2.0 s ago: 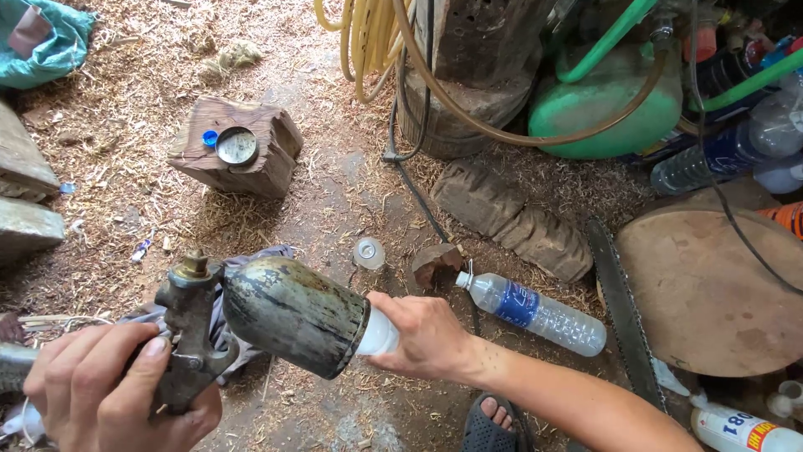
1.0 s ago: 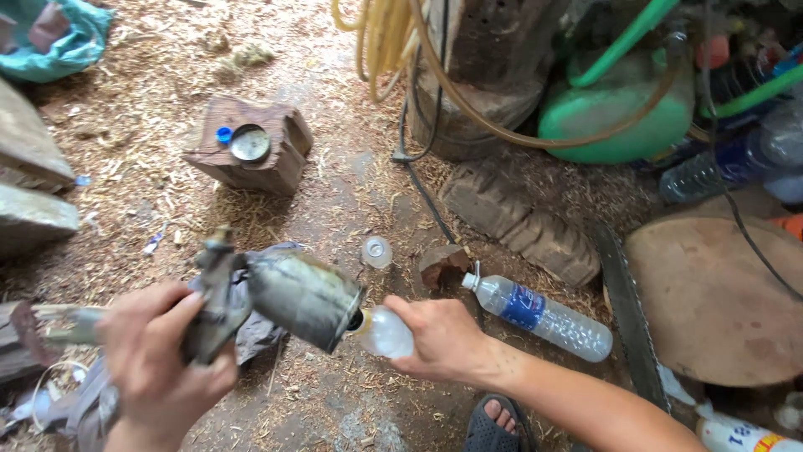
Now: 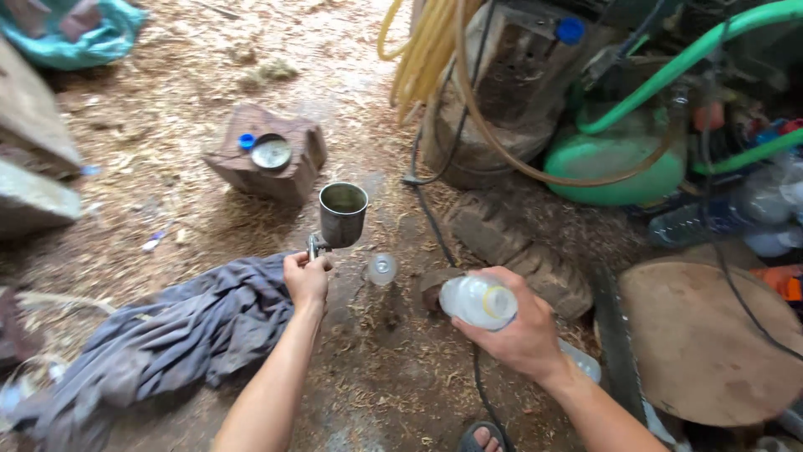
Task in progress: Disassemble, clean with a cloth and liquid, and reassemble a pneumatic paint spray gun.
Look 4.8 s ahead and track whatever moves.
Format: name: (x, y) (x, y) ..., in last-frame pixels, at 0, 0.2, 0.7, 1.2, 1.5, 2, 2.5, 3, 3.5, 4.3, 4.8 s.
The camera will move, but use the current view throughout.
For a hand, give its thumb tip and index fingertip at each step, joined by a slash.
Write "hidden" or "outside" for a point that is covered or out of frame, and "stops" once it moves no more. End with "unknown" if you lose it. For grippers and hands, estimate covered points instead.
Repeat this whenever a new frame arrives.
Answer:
metal paint spray gun with cup: (333, 229) (351, 227) (357, 227) (355, 232) (347, 236) stops
small plastic bottle with yellow neck ring: (477, 301) (494, 284) (502, 262) (477, 275) (441, 309) (397, 326) (313, 357) (291, 362) (284, 371) stops
gray cloth shirt: (169, 339) (169, 339) (169, 339) (169, 339) (169, 339) (169, 339) (154, 341) (135, 341) (111, 354) outside outside
left hand: (323, 259)/(310, 255) (339, 254)/(326, 251) (342, 256)/(329, 251) (349, 256)/(331, 251) (293, 248)/(281, 248) (293, 317)/(262, 308) (233, 329)/(222, 324) (178, 339)/(190, 339) (87, 356)/(102, 343) (89, 386)/(91, 328) (26, 436)/(33, 417)
right hand: (454, 322)/(481, 268) (468, 313)/(499, 264) (481, 301)/(507, 255) (475, 309)/(500, 261) (446, 337)/(456, 289) (408, 342)/(405, 312) (345, 368)/(317, 339) (322, 379)/(314, 346) (341, 424)/(346, 406) (117, 379)/(118, 388) (165, 411)/(175, 403)

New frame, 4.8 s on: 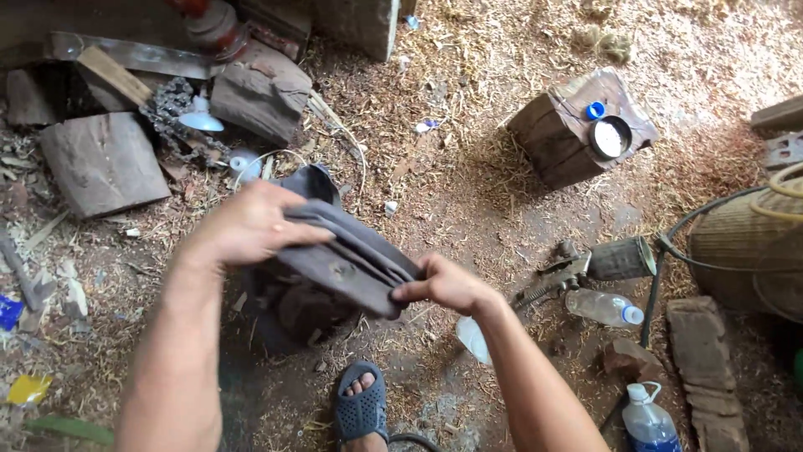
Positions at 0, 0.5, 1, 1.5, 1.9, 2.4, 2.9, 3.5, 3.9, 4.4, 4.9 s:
gray cloth shirt: (324, 266) (306, 251) (320, 267) hidden (240, 283) (191, 188) outside (273, 167) (329, 269) (340, 241) (348, 236)
left hand: (329, 242)/(330, 226) (348, 316)/(379, 226) (354, 226)/(344, 231) (392, 247)/(383, 248) (356, 228)/(334, 221) (299, 27)/(311, 72) unknown
right hand: (395, 298)/(393, 292) (394, 262)/(378, 271) (420, 238)/(442, 256) (387, 297)/(372, 271) (434, 254)/(424, 238) (363, 256)/(394, 202) (476, 75)/(467, 67) (443, 205)/(425, 174) (435, 236)/(395, 237) (449, 293)/(420, 275) (409, 327)/(404, 306)

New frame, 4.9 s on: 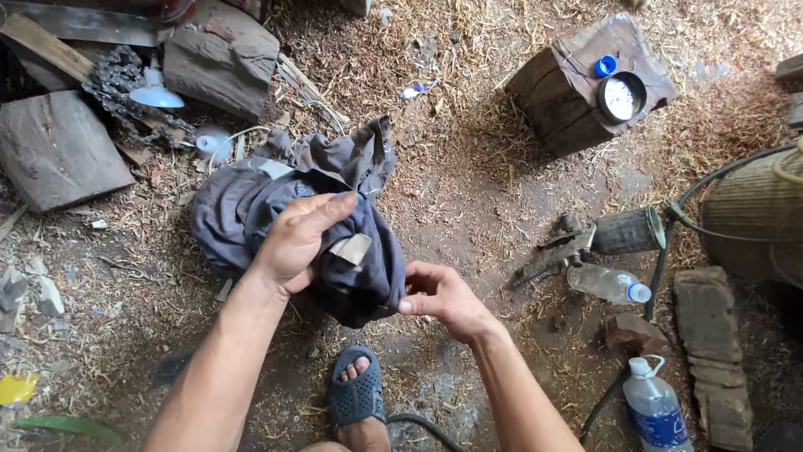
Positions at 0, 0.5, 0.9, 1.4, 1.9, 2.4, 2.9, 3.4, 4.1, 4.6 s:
gray cloth shirt: (307, 226) (323, 237) (329, 241) (322, 234) (337, 238) (337, 224) (316, 245) (320, 248) (341, 241) (396, 262)
left hand: (345, 197)/(362, 210) (330, 194)/(352, 199) (348, 208)/(352, 231) (411, 304)/(419, 277) (443, 269)/(446, 269) (394, 285)/(400, 259) (310, 267)/(300, 249) (313, 261)/(302, 241) (435, 282)/(441, 277) (527, 322)/(517, 314)
right hand: (397, 312)/(391, 287) (440, 260)/(413, 242) (431, 312)/(408, 253) (447, 299)/(426, 272) (458, 351)/(438, 332) (448, 334)/(437, 310) (326, 406)/(320, 339) (329, 412)/(332, 342) (457, 369)/(448, 343) (510, 403)/(491, 359)

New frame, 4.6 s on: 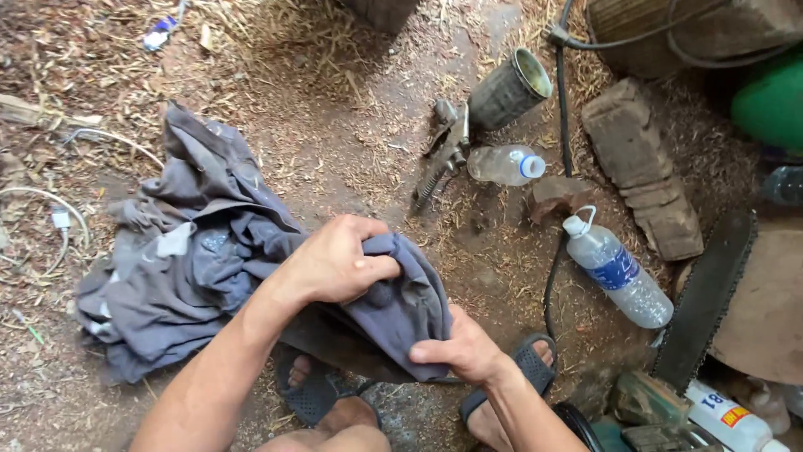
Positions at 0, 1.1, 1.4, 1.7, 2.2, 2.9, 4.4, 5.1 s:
left hand: (392, 265)/(388, 255) (387, 256)/(378, 221) (382, 253)/(387, 195) (365, 292)/(354, 265) (357, 303)/(361, 290) (363, 320)/(349, 297) (451, 395)/(465, 396) (401, 223)/(402, 187)
right hand: (415, 351)/(395, 306) (402, 313)/(399, 298) (402, 314)/(409, 273) (419, 312)/(451, 251) (402, 305)/(398, 268) (382, 328)/(391, 270) (460, 164)/(462, 164) (445, 204)/(448, 197)

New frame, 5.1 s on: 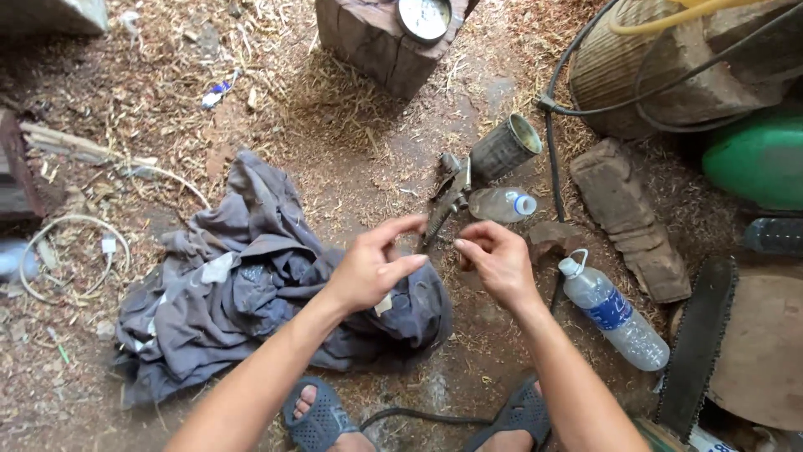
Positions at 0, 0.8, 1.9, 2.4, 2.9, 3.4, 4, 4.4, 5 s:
short thin wire: (457, 255) (424, 312) (434, 363) (426, 330) (417, 350) (418, 351) (408, 338) (401, 329) hidden
left hand: (419, 259)/(421, 228) (393, 321)/(395, 314) (408, 353)/(400, 323) (395, 340)/(393, 337) (394, 336)/(392, 333) (411, 350)/(397, 328) (394, 341)/(389, 329) (394, 340)/(391, 339) (419, 396)/(425, 375)
right hand: (458, 243)/(460, 237) (453, 316)/(451, 309) (455, 354)/(456, 351) (456, 326)/(450, 330) (447, 340)/(444, 340) (425, 351)/(428, 348) (399, 355)/(395, 338) (409, 323)/(412, 315) (410, 315)/(412, 313)

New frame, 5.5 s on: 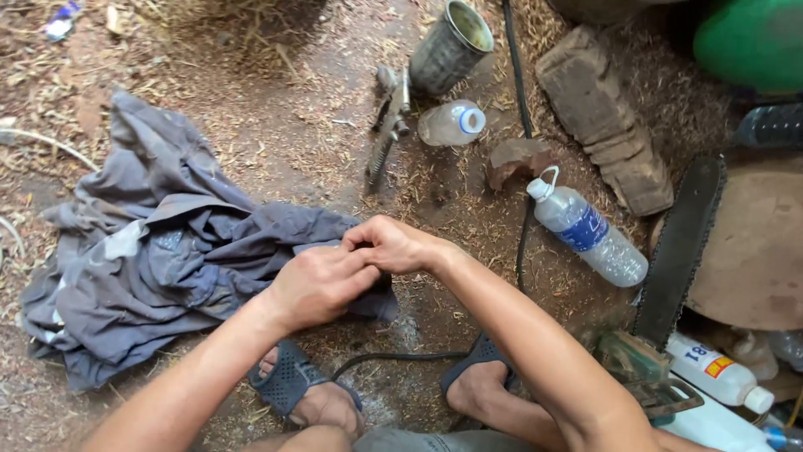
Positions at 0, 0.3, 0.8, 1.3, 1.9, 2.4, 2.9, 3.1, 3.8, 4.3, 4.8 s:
short thin wire: hidden hidden (346, 262) (348, 266) (356, 268) (362, 269) (361, 271) (361, 271) (360, 274) stops
left hand: (362, 289)/(370, 275) (348, 264)/(347, 254) (345, 271)/(344, 263) (345, 268)/(341, 265) (350, 289)/(360, 271) (350, 279)/(353, 268) (348, 274)/(349, 268) (349, 270)/(341, 268) (353, 283)/(347, 277) (337, 283)/(336, 277) (328, 286)/(328, 281)
right hand: (350, 261)/(346, 262) (346, 260)/(346, 264) (348, 257)/(354, 262) (352, 271)/(354, 269) (368, 267)/(369, 272) (364, 281)/(368, 274) (360, 274)/(363, 267) (363, 265)/(359, 264) (366, 274)/(365, 273) (382, 264)/(387, 260) (380, 265)/(384, 260)

